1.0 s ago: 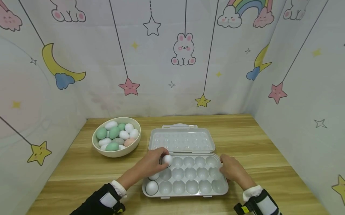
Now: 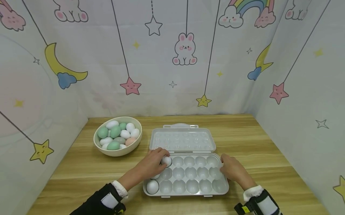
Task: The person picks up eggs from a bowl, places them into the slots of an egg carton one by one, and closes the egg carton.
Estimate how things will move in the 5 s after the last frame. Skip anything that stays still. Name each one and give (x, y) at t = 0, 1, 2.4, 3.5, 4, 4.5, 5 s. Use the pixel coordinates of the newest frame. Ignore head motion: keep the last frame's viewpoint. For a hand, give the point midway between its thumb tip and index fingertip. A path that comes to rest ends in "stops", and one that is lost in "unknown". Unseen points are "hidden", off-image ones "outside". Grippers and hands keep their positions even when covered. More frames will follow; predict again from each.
green egg: (115, 132) (115, 132) hidden hidden (123, 118) (134, 116) (155, 142)
left hand: (166, 159) (146, 136) (118, 127) (116, 127) (124, 114) (134, 114) (156, 140)

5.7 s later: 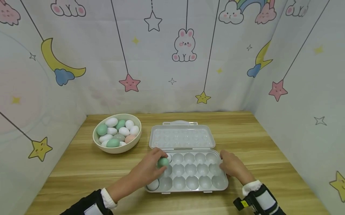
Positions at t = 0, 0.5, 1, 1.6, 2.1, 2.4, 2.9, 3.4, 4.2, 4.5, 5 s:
green egg: (163, 163) (166, 169) stops
white egg: (112, 122) (112, 122) (112, 122) (112, 122) (112, 122) (112, 122) (112, 122) (112, 122) hidden hidden (116, 110)
left hand: (164, 161) (167, 165) (166, 167) (162, 164) (144, 139) (127, 123) (113, 117) (115, 120) (114, 120) (114, 120) (118, 110)

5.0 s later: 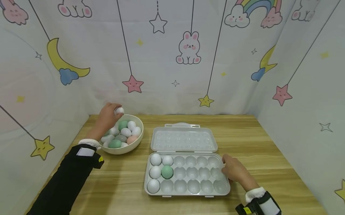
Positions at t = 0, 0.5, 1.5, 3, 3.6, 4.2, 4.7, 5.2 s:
white egg: (119, 111) (130, 105) (168, 161) (168, 186) stops
left hand: (120, 111) (129, 103) (167, 161) (167, 185) (165, 180) (148, 154) (129, 127) (118, 118)

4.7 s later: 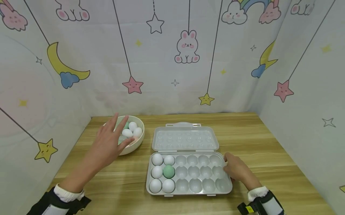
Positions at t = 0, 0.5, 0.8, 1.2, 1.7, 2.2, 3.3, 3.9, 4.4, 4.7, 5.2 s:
green egg: hidden hidden hidden hidden hidden hidden (168, 127) (178, 149) (181, 158) stops
left hand: (129, 128) (118, 119) (114, 121) (112, 128) (108, 130) (108, 129) (168, 126) (178, 148) (181, 156) stops

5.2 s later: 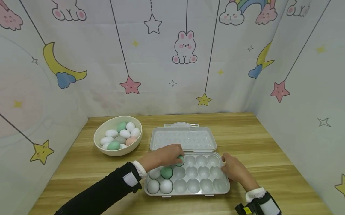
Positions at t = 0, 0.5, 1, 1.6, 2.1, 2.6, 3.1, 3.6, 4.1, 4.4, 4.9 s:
green egg: (114, 146) (114, 146) (114, 146) (114, 146) (114, 146) (114, 146) (114, 146) (114, 146) (116, 145) (117, 140) (140, 133)
left hand: (180, 158) (179, 155) (171, 142) (148, 131) (130, 132) (124, 137) (122, 143) (120, 144) (120, 144) (121, 137) (139, 129)

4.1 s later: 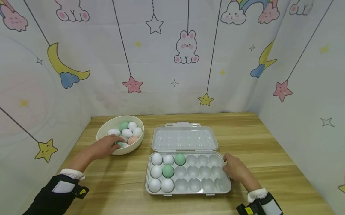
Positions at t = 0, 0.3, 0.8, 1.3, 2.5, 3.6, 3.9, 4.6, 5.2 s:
green egg: (119, 144) (119, 139) (142, 133) (172, 152) (181, 172) stops
left hand: (122, 143) (123, 136) (140, 128) (172, 149) (181, 168) (168, 157) (150, 142) (128, 130) (133, 134)

